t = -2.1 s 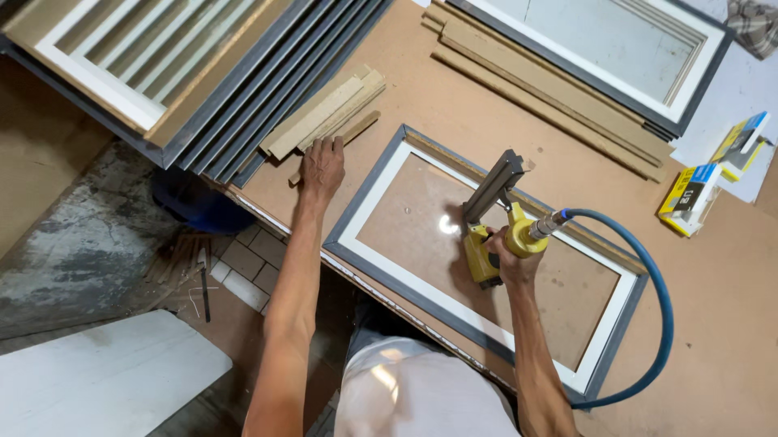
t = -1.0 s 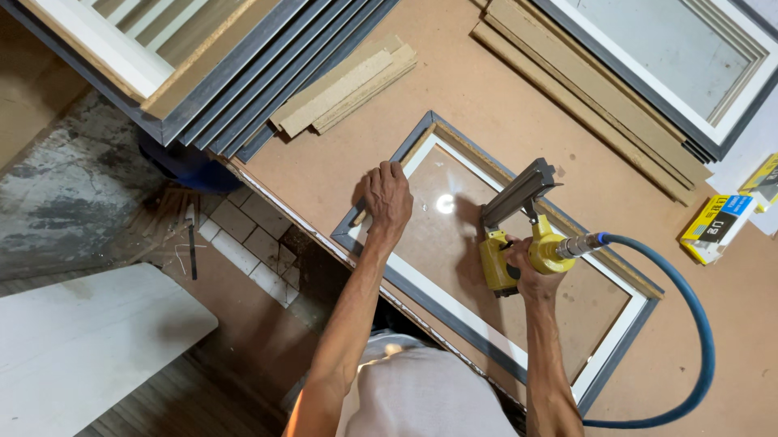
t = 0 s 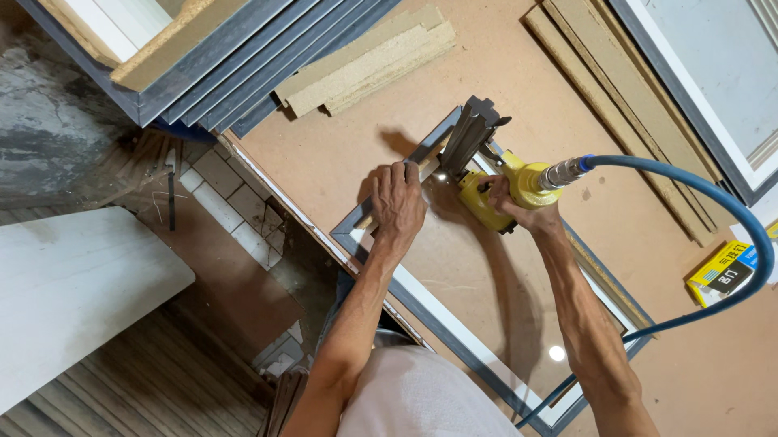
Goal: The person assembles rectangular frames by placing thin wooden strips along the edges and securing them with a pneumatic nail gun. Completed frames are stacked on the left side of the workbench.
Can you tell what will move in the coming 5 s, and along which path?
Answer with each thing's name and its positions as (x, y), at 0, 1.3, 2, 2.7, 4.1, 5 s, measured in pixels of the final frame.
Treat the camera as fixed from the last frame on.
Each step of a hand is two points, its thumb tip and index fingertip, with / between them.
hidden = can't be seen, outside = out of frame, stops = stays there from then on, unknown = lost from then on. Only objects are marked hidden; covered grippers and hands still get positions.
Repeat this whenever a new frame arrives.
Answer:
yellow pneumatic nail gun: (492, 182) (474, 208) (455, 215) (542, 301) (450, 222) (509, 279)
grey and white glazed frame: (492, 269) (492, 269) (492, 269) (497, 266) (502, 266) (511, 280)
short wooden strip: (413, 181) (411, 180) (409, 174) (408, 166) (412, 178) (410, 179)
left hand: (416, 191)/(412, 169) (396, 206)/(395, 182) (381, 206)/(384, 191) (386, 196)/(386, 181) (383, 204)/(381, 197) (381, 228)/(373, 220)
right hand: (495, 193)/(497, 191) (476, 224)/(479, 228) (464, 230)/(465, 237) (536, 320)/(542, 318) (455, 238)/(461, 244) (504, 299)/(508, 301)

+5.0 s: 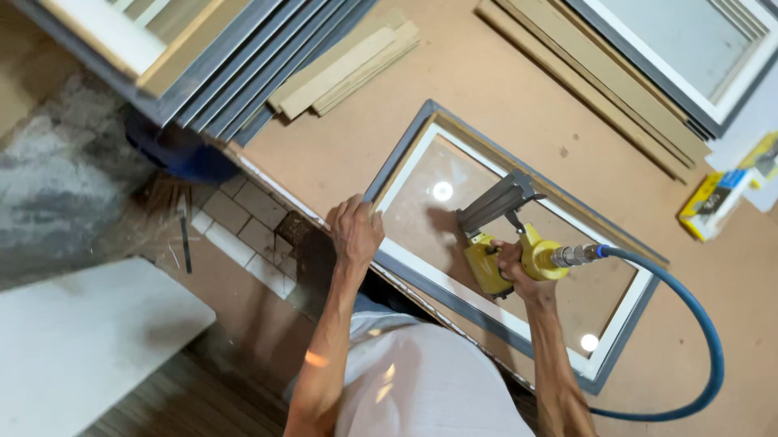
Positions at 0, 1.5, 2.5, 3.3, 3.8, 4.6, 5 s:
yellow pneumatic nail gun: (507, 243) (495, 234) (596, 377) (677, 422) (669, 412) outside (657, 414)
grey and white glazed frame: (511, 246) (508, 263) (516, 256) (525, 258) outside (516, 289) (518, 279)
short wooden strip: (399, 166) (392, 245) (401, 186) (420, 172) (501, 248) (599, 341) (621, 341)
left hand: (379, 216)/(371, 209) (459, 182)/(466, 187) (476, 157)/(492, 158) (407, 162)/(408, 140) (720, 54)/outside (591, 297)/(611, 293) (521, 206)/(527, 197)
right hand: (506, 263)/(510, 264) (489, 246)/(497, 242) (597, 393)/(613, 397) (677, 422)/(706, 429) (659, 405)/(659, 411) outside (677, 416)/(685, 422)

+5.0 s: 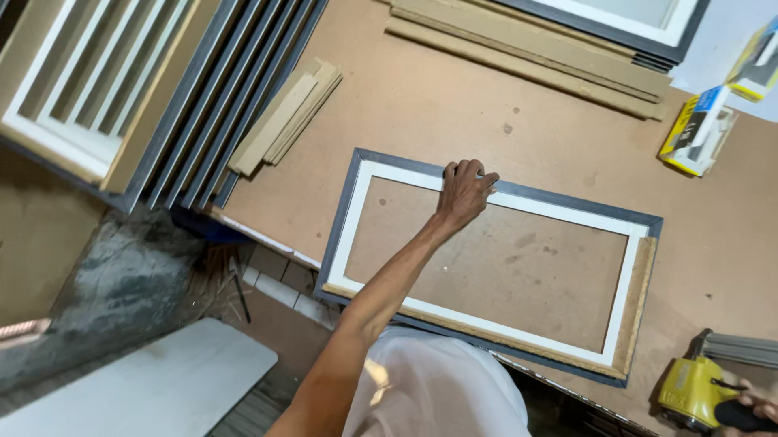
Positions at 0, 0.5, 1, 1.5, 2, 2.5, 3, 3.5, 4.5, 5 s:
yellow pneumatic nail gun: (720, 382) (751, 413) (737, 407) (744, 398) (738, 400) (741, 400) (742, 404) (744, 380) (640, 292) (638, 295)
short wooden strip: (635, 306) (646, 322) stops
long wooden strip: (523, 72) (523, 72) (512, 86) (504, 129) (503, 185) (503, 192) (507, 196) (504, 194) (496, 198) (497, 199)
left hand: (493, 191)/(496, 181) (522, 104)/(527, 96) (518, 86)/(518, 82) (508, 132)/(516, 121) (502, 191)/(514, 182) (507, 196)/(516, 191) (509, 197)/(519, 194) (501, 196)/(521, 193) stops
right hand: (744, 381)/(757, 387) (762, 411)/(777, 424) (744, 411)/(760, 421) (744, 399)/(758, 409) (737, 400)/(749, 411) (745, 403)/(749, 411) (747, 406)/(759, 413) (726, 394)/(747, 400) (641, 302)/(647, 305) (630, 311)/(636, 314)

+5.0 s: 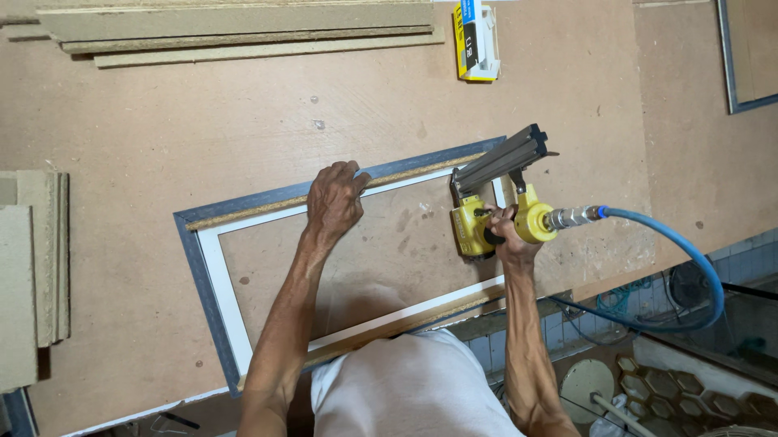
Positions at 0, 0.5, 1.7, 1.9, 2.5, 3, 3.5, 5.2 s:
yellow pneumatic nail gun: (498, 204) (432, 218) (355, 239) (340, 238) (346, 242) (462, 269) (592, 235) (574, 191)
grey and white glazed frame: (353, 263) (353, 263) (368, 261) (369, 260) (373, 260) (370, 261) (368, 255) (369, 239)
short wooden strip: (513, 219) (513, 219) (494, 233) (492, 231) (487, 230) (498, 223) (526, 232) (489, 291)
long wooden strip: (346, 188) (338, 191) (308, 208) (301, 206) (299, 204) (337, 209) (373, 200) (366, 254)
short wooden strip: hidden hidden hidden hidden hidden hidden (20, 303) (107, 301)
left hand: (349, 187)/(365, 175) (354, 184)/(370, 174) (261, 203)/(278, 191) (271, 202)/(287, 192) (280, 205)/(293, 195) (274, 206)/(278, 190) (378, 179)/(375, 169) (114, 295)/(102, 282)
right hand: (500, 220)/(505, 221) (436, 232)/(438, 228) (361, 249)/(366, 243) (343, 247)/(347, 244) (351, 255)/(354, 248) (464, 289)/(471, 288) (597, 241)/(611, 235) (589, 171)/(601, 162)

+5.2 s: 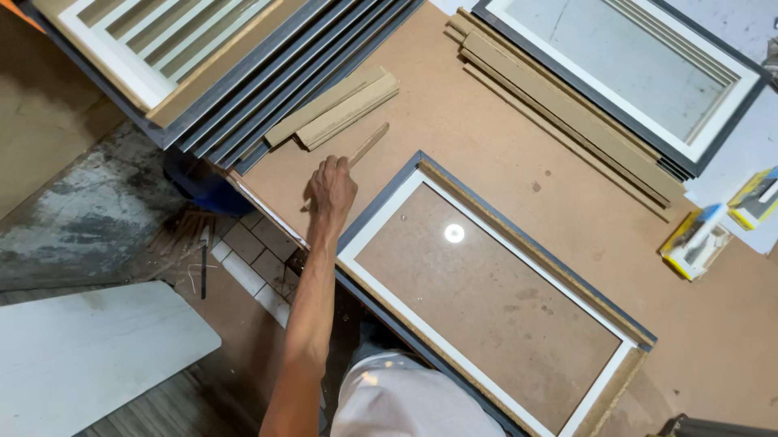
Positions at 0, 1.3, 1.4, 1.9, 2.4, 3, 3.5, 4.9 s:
yellow pneumatic nail gun: (705, 430) (499, 211) (483, 204) (473, 202) (475, 202) (439, 239) (440, 240) outside
grey and white glazed frame: (492, 303) (492, 303) (492, 303) (492, 303) (492, 303) (492, 303) (492, 303) (462, 296)
short wooden strip: (610, 395) (610, 395) (610, 395) (610, 395) (610, 395) (610, 395) (610, 395) (622, 423)
short wooden strip: (348, 165) (391, 208) (390, 208) (395, 211) (395, 212) (393, 218) (392, 219) (363, 202)
left hand: (343, 169)/(347, 158) (392, 214)/(392, 204) (393, 214)/(393, 205) (397, 219)/(395, 204) (397, 223)/(395, 204) (370, 240)/(373, 231) (368, 239)/(373, 229) (366, 222)/(365, 208)
right hand: (739, 425)/(760, 430) (492, 228)/(498, 228) (477, 219)/(481, 219) (467, 211)/(467, 212) (469, 213)/(470, 212) (432, 256)/(433, 257) (433, 254)/(436, 256) outside

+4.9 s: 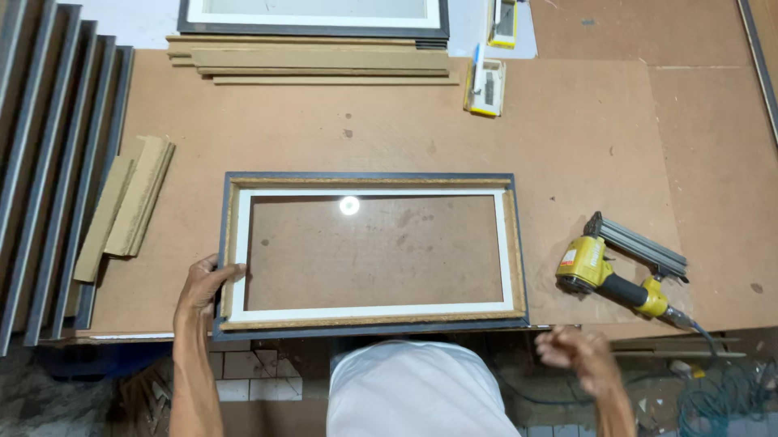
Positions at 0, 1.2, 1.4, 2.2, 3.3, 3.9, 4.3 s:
grey and white glazed frame: (372, 255) outside outside stops
short wooden strip: (514, 249) outside outside outside outside outside hidden
long wooden strip: (371, 185) outside outside outside outside outside hidden
short wooden strip: (231, 252) outside outside outside outside outside hidden
grey and white glazed frame: (314, 12) (314, 12) (314, 12) (314, 12) outside (339, 52) (377, 178)
left hand: (243, 267)/(237, 256) outside outside outside (262, 280)/(259, 277) (263, 261)/(261, 261) (216, 192)/(204, 184)
right hand: (561, 333)/(550, 334) outside outside (314, 95)/(317, 86) (419, 24)/(431, 30) (414, 123)/(420, 103) (464, 267)/(471, 243)

